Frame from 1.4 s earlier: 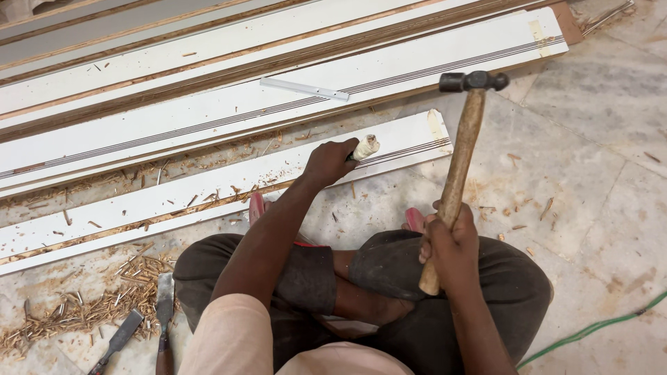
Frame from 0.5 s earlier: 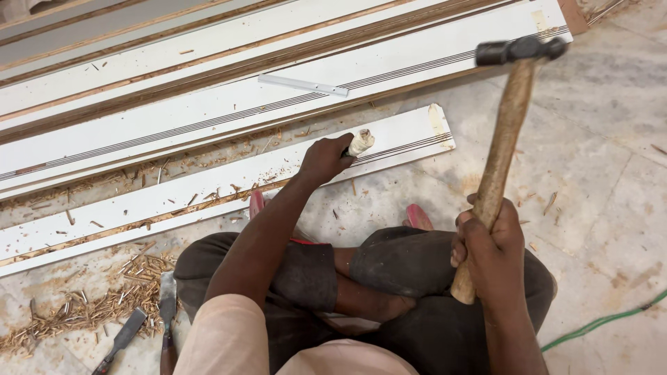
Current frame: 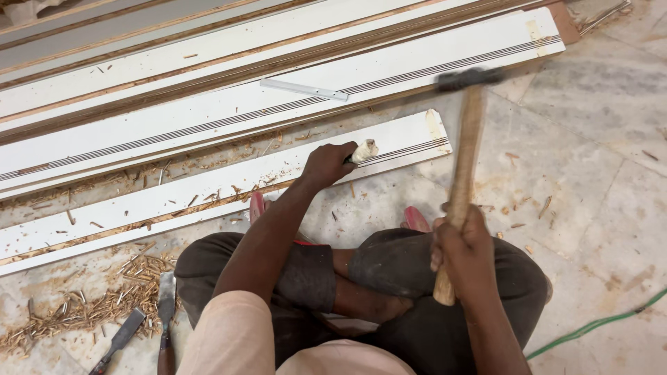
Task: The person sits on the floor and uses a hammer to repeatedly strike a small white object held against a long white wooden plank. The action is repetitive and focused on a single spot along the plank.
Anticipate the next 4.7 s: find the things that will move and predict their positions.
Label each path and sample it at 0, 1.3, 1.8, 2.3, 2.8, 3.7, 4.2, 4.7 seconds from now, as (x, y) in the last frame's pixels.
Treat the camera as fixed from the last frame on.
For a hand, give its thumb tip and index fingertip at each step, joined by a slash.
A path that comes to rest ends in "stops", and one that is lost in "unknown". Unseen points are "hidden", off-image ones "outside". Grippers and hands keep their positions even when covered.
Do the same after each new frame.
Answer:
ball-peen hammer with wooden handle: (463, 175) (418, 198) (397, 205) (406, 201) (444, 176) (443, 169) (420, 191) (398, 208)
chisel with white-wrapped handle: (356, 156) (349, 156) (318, 156) (347, 148) (354, 149) (349, 149) (346, 151) (320, 150)
left hand: (356, 166)/(352, 155) (348, 167)/(343, 156) (318, 166)/(315, 156) (351, 159)/(345, 147) (356, 161)/(350, 149) (350, 162)/(344, 150) (347, 162)/(342, 151) (326, 159)/(325, 137)
right hand: (442, 226)/(443, 211) (406, 233)/(407, 227) (388, 237)/(388, 231) (393, 233)/(394, 224) (418, 222)/(424, 210) (421, 215)/(426, 203) (403, 223)/(408, 218) (386, 235)/(390, 235)

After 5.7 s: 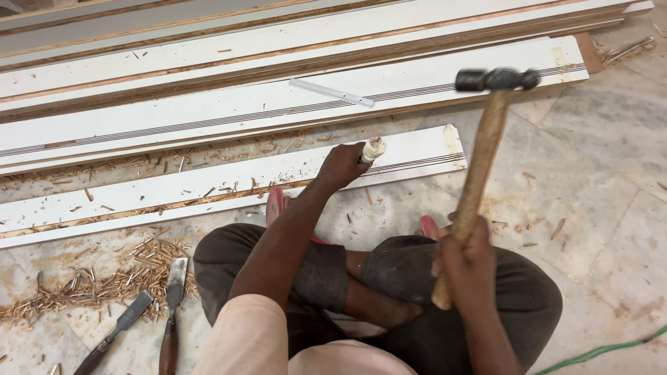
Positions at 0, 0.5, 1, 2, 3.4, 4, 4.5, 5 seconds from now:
ball-peen hammer with wooden handle: (476, 177) (457, 195) (424, 215) (430, 210) (450, 236) (442, 228) (439, 224) (434, 221)
chisel with white-wrapped handle: (366, 155) (378, 157) (375, 159) (372, 158) (341, 139) (353, 145) stops
left hand: (371, 164)/(366, 154) (375, 166)/(373, 159) (371, 167)/(372, 161) (372, 169)/(369, 160) (356, 137)/(350, 125) (363, 150)/(359, 133) (366, 153)/(364, 141) (363, 153)/(364, 141)
right hand: (446, 236)/(451, 223) (434, 233)/(438, 228) (412, 249)/(414, 233) (420, 243)/(421, 236) (448, 252)/(440, 249) (440, 243)/(433, 242) (430, 246)/(432, 239) (425, 248)/(431, 238)

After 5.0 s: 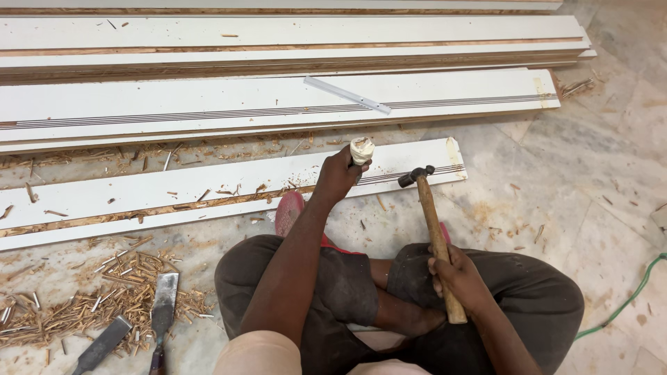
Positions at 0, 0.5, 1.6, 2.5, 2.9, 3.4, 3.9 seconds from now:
ball-peen hammer with wooden handle: (435, 233) (464, 187) (461, 217) (438, 228) (432, 232) (436, 225) (474, 197)
chisel with white-wrapped handle: (356, 159) (367, 159) (379, 160) (322, 164) (332, 168) (372, 157) (373, 155)
left hand: (366, 165)/(365, 153) (373, 167)/(367, 157) (380, 172)/(373, 164) (331, 172)/(327, 158) (346, 174)/(341, 164) (372, 169)/(367, 157) (370, 167)/(367, 157)
right hand: (430, 260)/(429, 249) (440, 244)/(454, 227) (451, 252)/(449, 243) (430, 239)/(422, 242) (430, 242)/(417, 242) (430, 240)/(420, 239) (452, 226)/(445, 222)

